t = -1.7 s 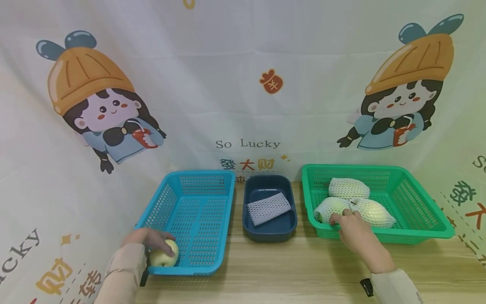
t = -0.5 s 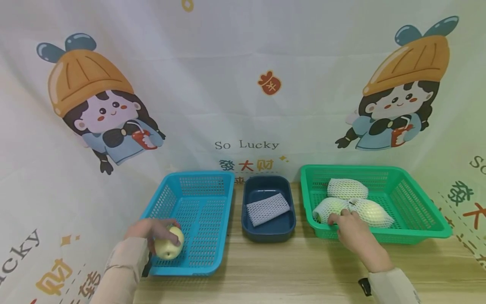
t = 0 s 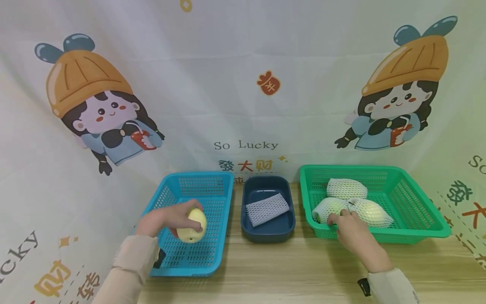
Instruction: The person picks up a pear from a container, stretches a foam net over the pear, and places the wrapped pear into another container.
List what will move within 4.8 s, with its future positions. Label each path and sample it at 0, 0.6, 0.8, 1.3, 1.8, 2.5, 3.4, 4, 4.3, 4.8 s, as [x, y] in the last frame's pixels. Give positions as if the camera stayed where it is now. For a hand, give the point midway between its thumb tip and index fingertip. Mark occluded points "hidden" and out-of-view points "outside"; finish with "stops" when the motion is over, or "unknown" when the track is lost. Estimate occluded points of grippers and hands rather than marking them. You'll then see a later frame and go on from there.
yellow pear: [191, 225] [233, 227] [246, 237] [273, 265] [278, 268] [278, 273] stops
left hand: [201, 217] [236, 220] [247, 229] [272, 257] [277, 264] [276, 270] [277, 270] [276, 270] [276, 270] [272, 267]
right hand: [321, 223] [322, 222] [322, 223] [322, 223] [322, 223] [321, 223] [284, 202] [260, 198] [257, 205] [254, 207]

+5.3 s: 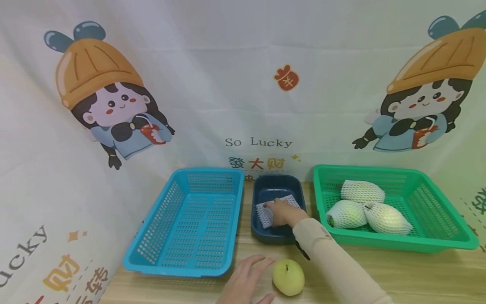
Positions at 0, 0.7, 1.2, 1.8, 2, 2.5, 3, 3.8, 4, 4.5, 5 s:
white foam net: [277, 211] [276, 218] [276, 217] [276, 215] [274, 214] [272, 208] [271, 203] [281, 222] [289, 225] [291, 241] [287, 248]
left hand: [268, 266] [265, 270] [276, 265] [281, 262] stops
right hand: [261, 212] [267, 214] [267, 214] [269, 215] [269, 211] [272, 201] [271, 199] [285, 220] [292, 225] [294, 240] [290, 246]

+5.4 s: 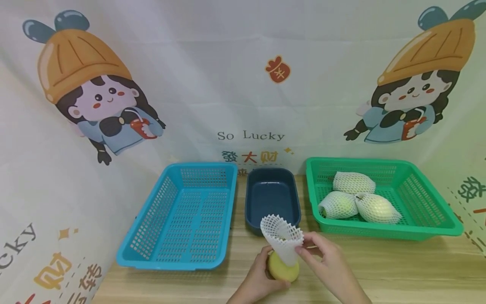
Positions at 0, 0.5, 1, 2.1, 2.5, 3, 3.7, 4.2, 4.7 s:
white foam net: [283, 238] [284, 240] [281, 243] [277, 248] [282, 248] [285, 250] [285, 253] stops
right hand: [286, 238] [286, 239] [284, 241] [273, 249] [275, 252] [278, 253] [281, 258] [283, 259] [283, 252]

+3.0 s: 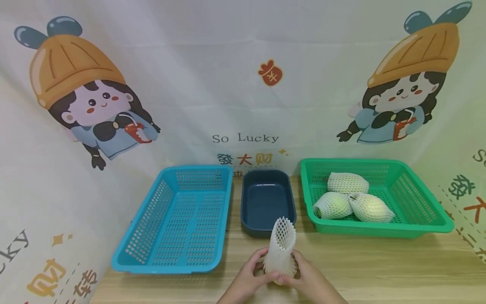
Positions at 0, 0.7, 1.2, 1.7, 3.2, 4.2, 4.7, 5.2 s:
white foam net: [281, 251] [281, 254] [280, 257] [279, 257] [277, 260] [276, 262] [277, 265] [277, 268]
left hand: [267, 250] [267, 256] [267, 260] [264, 256] [265, 264] [249, 251] [251, 262] [249, 273]
right hand: [274, 255] [277, 259] [279, 261] [279, 254] [274, 260] [279, 249] [281, 250] [283, 251]

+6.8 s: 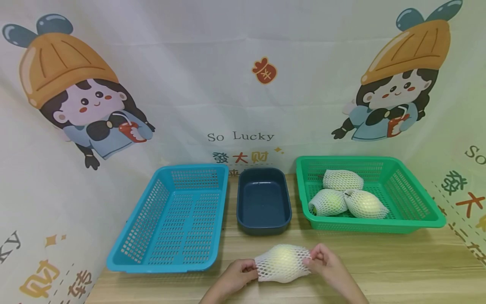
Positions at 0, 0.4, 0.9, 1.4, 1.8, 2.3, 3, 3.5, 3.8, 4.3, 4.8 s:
yellow pear: [283, 263] [284, 263] [283, 263] [284, 273] [285, 275] [284, 278] [283, 281] [279, 283] [279, 283] [281, 279] [295, 256]
white foam net: [283, 263] [282, 264] [280, 264] [280, 274] [281, 275] [281, 278] [282, 280] [276, 282] [276, 282] [278, 278] [292, 256]
left hand: [254, 265] [254, 264] [255, 260] [254, 262] [255, 263] [252, 270] [252, 269] [252, 269] [253, 269] [254, 262] [253, 252]
right hand: [296, 252] [299, 242] [286, 246] [284, 252] [286, 256] [289, 254] [285, 246] [266, 272] [265, 273] [270, 271] [283, 248]

